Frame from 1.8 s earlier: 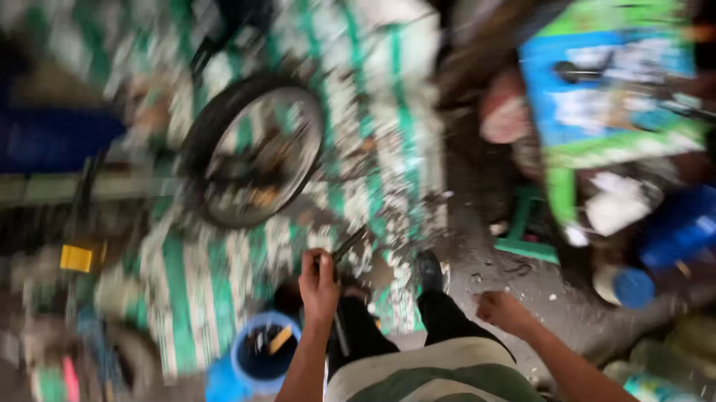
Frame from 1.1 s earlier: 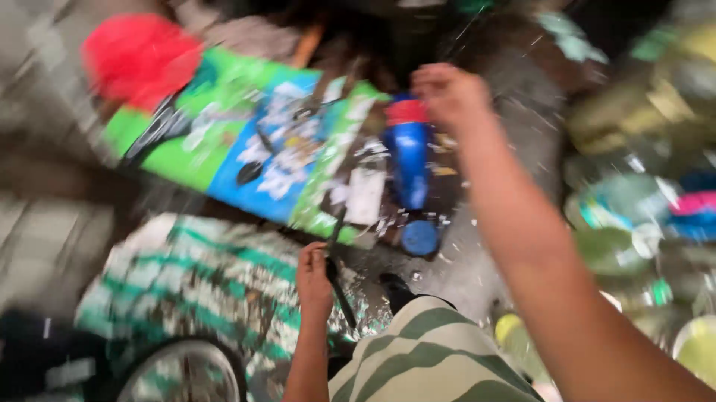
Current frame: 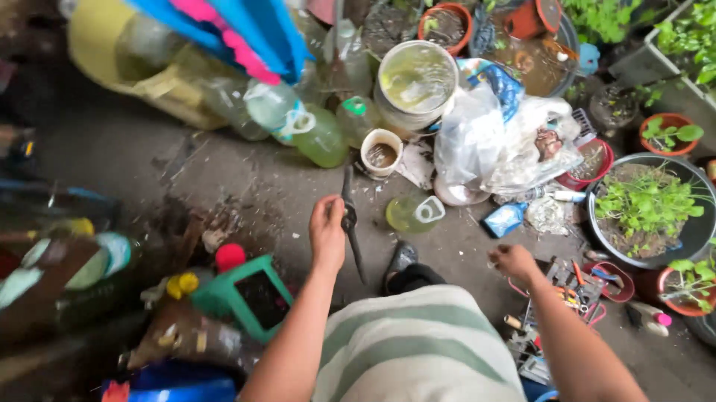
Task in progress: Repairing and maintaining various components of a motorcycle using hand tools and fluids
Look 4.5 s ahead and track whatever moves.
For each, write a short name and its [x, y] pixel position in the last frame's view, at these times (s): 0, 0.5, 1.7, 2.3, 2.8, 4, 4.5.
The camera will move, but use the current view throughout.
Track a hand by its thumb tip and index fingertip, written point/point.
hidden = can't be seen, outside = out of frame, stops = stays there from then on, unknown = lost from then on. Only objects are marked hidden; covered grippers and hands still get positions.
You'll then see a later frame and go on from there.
black ratchet wrench with socket extension: [352, 234] [404, 124] [417, 88] [493, 195] [473, 350] outside outside
left hand: [336, 199]/[336, 197] [404, 79]/[404, 78] [424, 66]/[417, 79] [510, 166]/[512, 178] [507, 301]/[517, 299] outside outside
right hand: [487, 253]/[488, 261] [446, 166]/[441, 172] [421, 102]/[423, 105] [480, 214]/[479, 229] [463, 373]/[459, 378] outside [357, 338]/[357, 330]

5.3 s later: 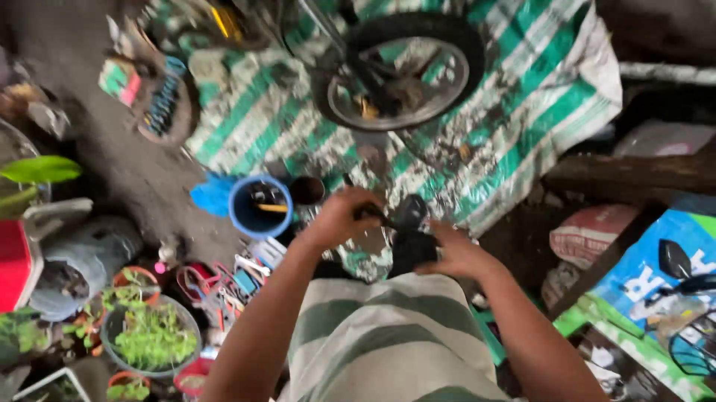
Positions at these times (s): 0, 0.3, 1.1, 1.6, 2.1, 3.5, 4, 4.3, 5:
black ratchet wrench with socket extension: [383, 219] [362, 209] [315, 152] [309, 141] [309, 136] [317, 146] [329, 133] [339, 120] [316, 145]
left hand: [379, 231]/[383, 211] [355, 177]/[341, 169] [305, 119]/[314, 126] [307, 102]/[315, 112] [313, 101]/[315, 110] [316, 97]/[322, 112] [310, 109]/[319, 112] [311, 113]/[319, 114] [310, 112]/[317, 108]
right hand: [421, 280]/[430, 235] [390, 251]/[396, 241] [314, 184]/[325, 179] [345, 173]/[349, 172] [355, 127]/[359, 110] [342, 139]/[352, 130] [347, 140]/[334, 129] [349, 111]/[343, 104] [309, 178]/[314, 171]

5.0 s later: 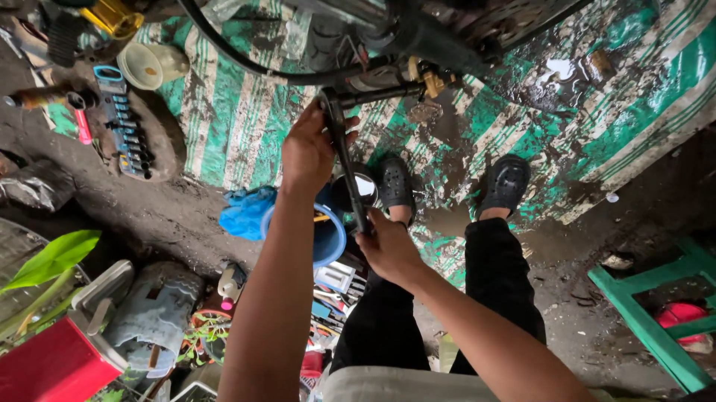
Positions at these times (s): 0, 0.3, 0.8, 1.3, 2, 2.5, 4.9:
black ratchet wrench with socket extension: [348, 170] [353, 169] [365, 170] [357, 163] [373, 150] [375, 145] [346, 75]
left hand: [319, 113]/[328, 96] [328, 137]/[337, 124] [332, 129]/[336, 122] [321, 113]/[319, 100] [333, 91]/[335, 90] [351, 96]/[315, 102] [315, 70]/[339, 80]
right hand: [355, 234]/[359, 210] [370, 245]/[367, 233] [387, 242]/[382, 198] [369, 239]/[376, 194] [392, 196]/[394, 157] [514, 142]/[512, 121] unknown

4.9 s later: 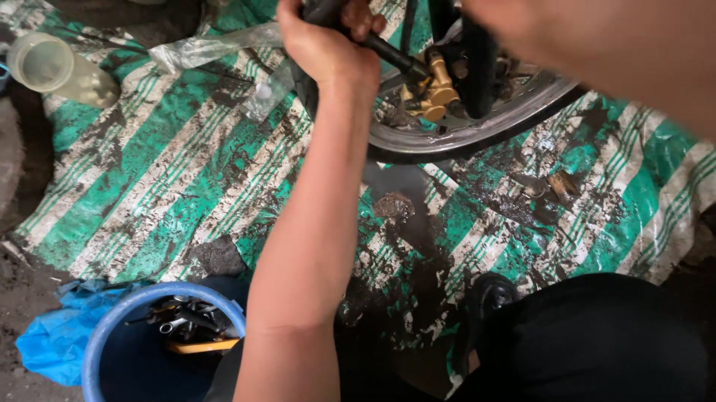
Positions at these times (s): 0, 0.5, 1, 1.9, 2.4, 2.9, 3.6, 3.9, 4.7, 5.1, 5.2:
black ratchet wrench with socket extension: [341, 13] outside outside outside outside outside [449, 13] [448, 15] [439, 35] [410, 66] [396, 64]
left hand: outside/[329, 16] outside/[337, 5] outside [314, 1]/outside [331, 16]/[351, 10] [324, 15]/[350, 6] [320, 22]/[349, 14] [318, 19]/[351, 11] [321, 2]/[363, 8] outside/[367, 1] outside

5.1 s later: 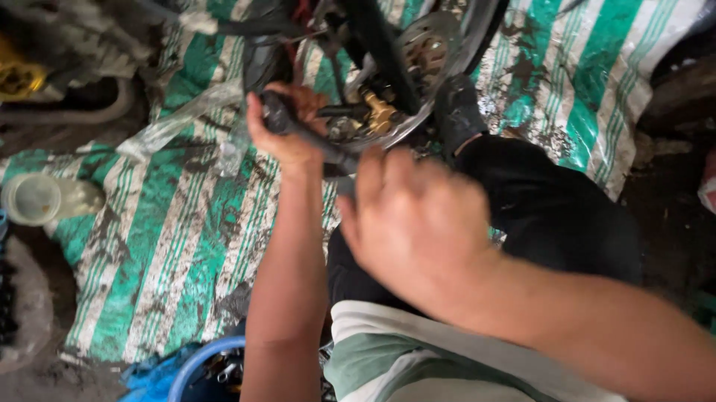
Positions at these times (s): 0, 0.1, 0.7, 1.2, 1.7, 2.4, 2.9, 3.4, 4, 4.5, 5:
black ratchet wrench with socket extension: [331, 151] [320, 155] [313, 175] [329, 81] [334, 60] [335, 145] [340, 74] [330, 50] [335, 156] [332, 78] [332, 63]
left hand: [250, 97]/[285, 100] [251, 96]/[286, 101] [257, 90]/[290, 109] [254, 107]/[273, 87] [253, 100]/[276, 88] [256, 92]/[282, 95] [254, 106]/[273, 91] [256, 101]/[272, 89] [262, 88]/[283, 89] [259, 104]/[277, 94] [252, 102]/[266, 92]
right hand: [341, 199]/[379, 159] [336, 219]/[374, 170] [351, 250]/[353, 210] [359, 59]/[382, 51] outside/[408, 11] [416, 193]/[391, 224] outside/[428, 35] outside/[409, 5] [407, 214]/[401, 243] unknown

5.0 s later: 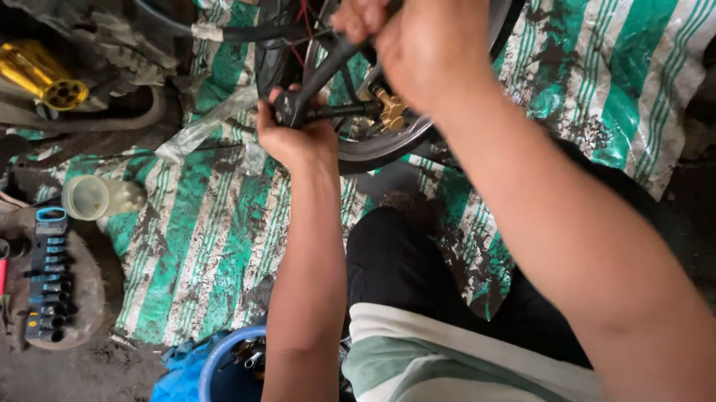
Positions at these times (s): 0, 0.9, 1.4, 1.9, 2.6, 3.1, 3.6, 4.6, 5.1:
black ratchet wrench with socket extension: [330, 65] [333, 157] [315, 39] [329, 59] [333, 139] [326, 44] [336, 75] [322, 47] [345, 69]
left hand: [264, 105]/[277, 94] [263, 87]/[284, 99] [262, 106]/[276, 96] [257, 96]/[275, 96] [258, 85]/[286, 97] [263, 99]/[282, 87] [266, 91]/[282, 91] [264, 105]/[284, 94] [258, 92]/[274, 96]
right hand: outside/[382, 19] [395, 213]/[380, 233] unknown

